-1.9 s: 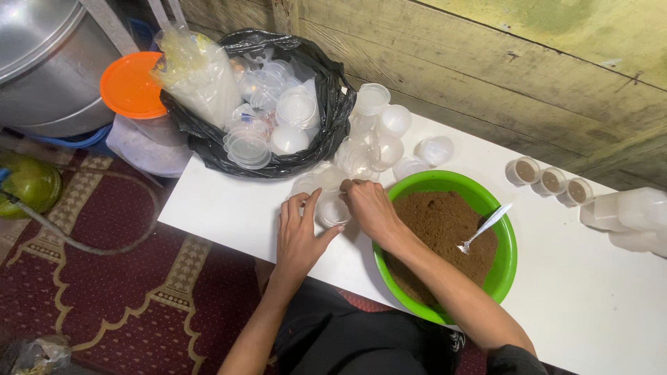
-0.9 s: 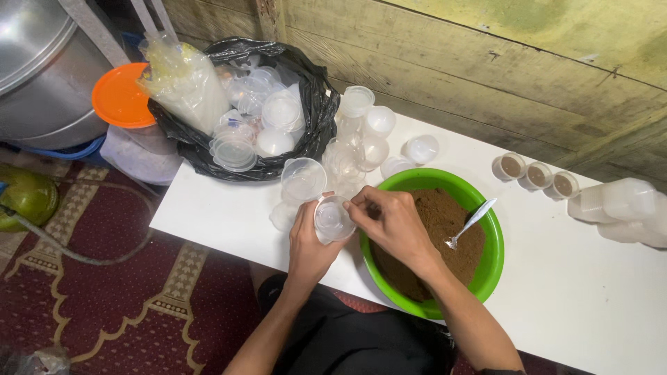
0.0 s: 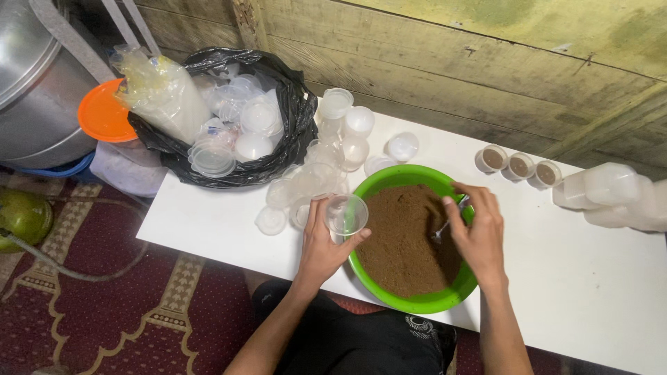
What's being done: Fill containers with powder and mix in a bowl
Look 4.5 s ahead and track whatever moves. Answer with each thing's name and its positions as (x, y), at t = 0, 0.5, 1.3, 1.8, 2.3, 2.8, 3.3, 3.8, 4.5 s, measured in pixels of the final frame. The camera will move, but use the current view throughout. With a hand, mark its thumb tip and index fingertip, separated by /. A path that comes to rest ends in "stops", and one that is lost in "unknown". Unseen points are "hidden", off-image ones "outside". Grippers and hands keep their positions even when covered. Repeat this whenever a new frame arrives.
clear plastic cup with hinged lid: (346, 216) (361, 210) (376, 209) (375, 210) (375, 209) (375, 210) (370, 207) (374, 209) (398, 180)
metal spoon: (449, 220) (454, 216) (449, 206) (465, 218) (483, 222) (465, 238) (437, 256) (469, 251) (479, 221)
left hand: (371, 229)/(341, 199) (383, 226)/(352, 192) (397, 223)/(369, 193) (394, 224)/(368, 194) (394, 223)/(368, 193) (393, 222)/(365, 194) (383, 215)/(362, 191) (390, 222)/(366, 193) (413, 199)/(393, 159)
right hand: (451, 196)/(453, 184) (470, 196)/(479, 188) (467, 191)/(479, 184) (464, 211)/(458, 224) (482, 214)/(473, 213) (483, 253)/(474, 247) (441, 273)/(442, 266) (474, 248)/(463, 255) (495, 232)/(485, 229)

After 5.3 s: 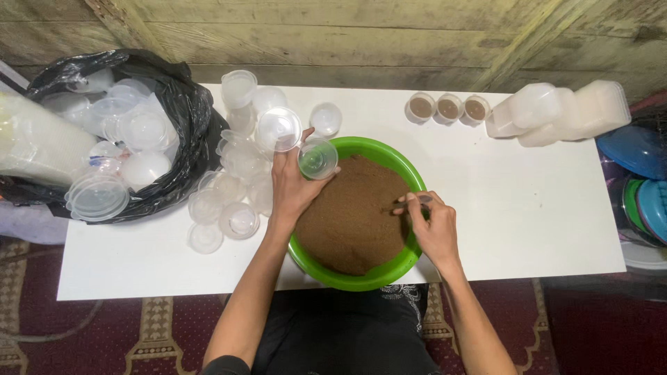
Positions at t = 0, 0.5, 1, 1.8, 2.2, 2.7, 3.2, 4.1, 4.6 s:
metal spoon: (406, 204) (408, 185) (400, 181) (394, 184) (386, 201) (379, 192) (386, 168) (392, 200) (414, 205)
left hand: (341, 172)/(309, 127) (334, 167)/(302, 137) stops
right hand: (409, 196)/(397, 209) (430, 189)/(420, 188) (422, 181)/(411, 181) (409, 181)/(399, 183) (395, 199)/(388, 202) (390, 196)/(383, 195) (403, 170)/(393, 169) (401, 200)/(390, 200) (425, 195)/(418, 205)

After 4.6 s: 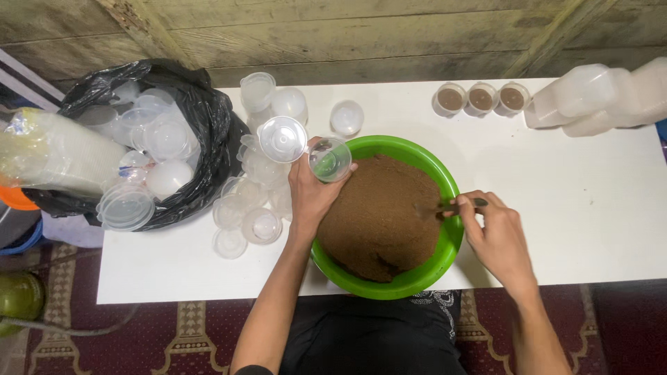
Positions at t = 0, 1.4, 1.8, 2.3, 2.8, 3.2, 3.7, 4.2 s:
clear plastic cup with hinged lid: (329, 159) (330, 159) (329, 159) (335, 162) (345, 175) (340, 174) stops
metal spoon: (446, 208) (438, 213) (434, 211) (414, 203) (442, 207) (436, 207) (438, 199) (454, 217)
left hand: (354, 169)/(321, 139) (358, 167)/(325, 139) (358, 168)/(325, 141) (361, 171)/(332, 143) (370, 193)/(338, 154) (368, 190)/(334, 155) stops
right hand: (458, 197)/(450, 207) (450, 208)/(437, 210) (442, 206)/(432, 207) (421, 204)/(412, 200) (451, 197)/(438, 204) (448, 202)/(432, 203) (460, 195)/(442, 195) (468, 202)/(458, 217)

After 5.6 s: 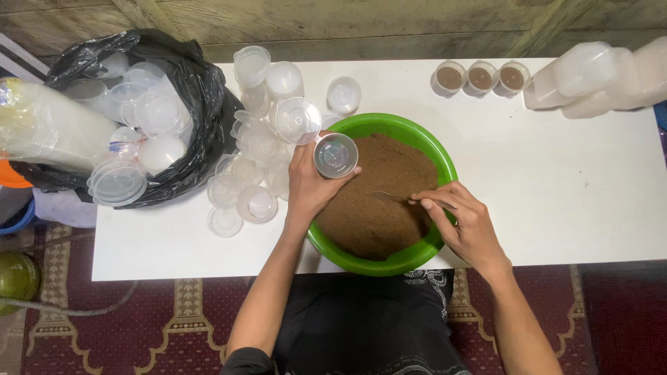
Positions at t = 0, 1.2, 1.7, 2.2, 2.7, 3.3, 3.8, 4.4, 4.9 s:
metal spoon: (405, 199) (427, 169) (408, 176) (438, 180) (414, 188) (431, 171) (428, 175) (433, 188) (430, 193)
right hand: (420, 198)/(412, 197) (454, 179)/(443, 170) (421, 187)/(414, 177) (449, 181)/(442, 175) (424, 192)/(416, 189) (456, 170)/(444, 169) (445, 172)/(435, 173) (436, 184)/(429, 186) (437, 188)/(427, 189)

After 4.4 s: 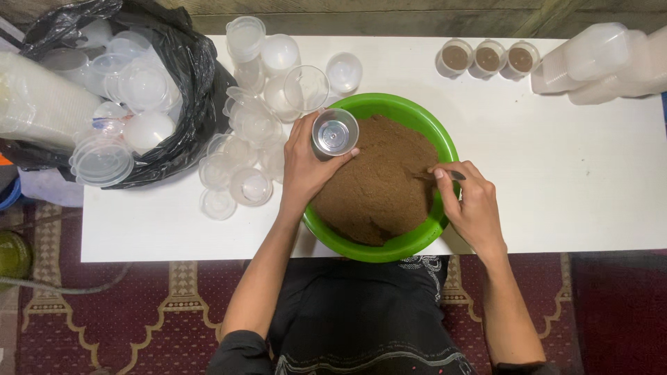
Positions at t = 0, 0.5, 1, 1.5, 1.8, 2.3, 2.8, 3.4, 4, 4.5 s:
clear plastic cup with hinged lid: (335, 132) (335, 133) (334, 133) (334, 133) (333, 133) (333, 133) (334, 134) (336, 135) (332, 158) (332, 161)
metal spoon: (432, 174) (429, 179) (404, 171) (429, 183) (402, 186) (406, 171) (437, 175) (425, 164) (436, 168) (402, 145)
left hand: (358, 154)/(326, 113) (357, 154)/(326, 112) (357, 156)/(326, 113) (358, 156)/(326, 114) (358, 154)/(324, 113) (357, 154)/(324, 113) (358, 153)/(325, 113) (360, 156)/(329, 115) (357, 177)/(325, 136) (353, 179)/(323, 142)
right hand: (436, 170)/(429, 172) (437, 173)/(427, 175) (417, 183)/(409, 178) (434, 177)/(422, 180) (412, 196)/(406, 192) (425, 181)/(417, 176) (458, 169)/(448, 171) (440, 165)/(431, 164) (453, 165)/(442, 168) (423, 147)/(411, 147)

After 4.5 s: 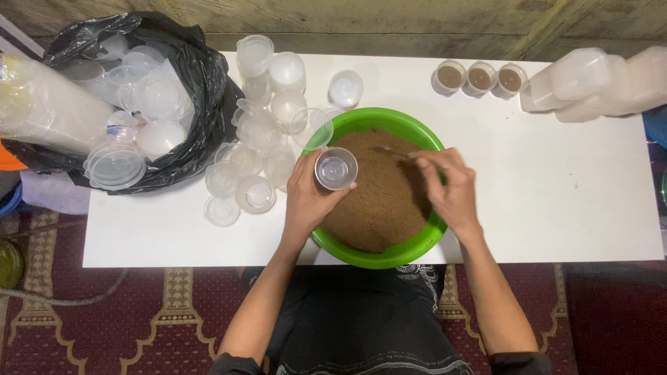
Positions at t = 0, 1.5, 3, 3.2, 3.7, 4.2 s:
metal spoon: (402, 155) (427, 174) (434, 210) (431, 195) (396, 181) (413, 191)
right hand: (422, 157)/(411, 157) (444, 183)/(437, 181) (444, 197)/(428, 208) (447, 186)/(430, 194) (413, 189)/(402, 181) (427, 199)/(419, 194)

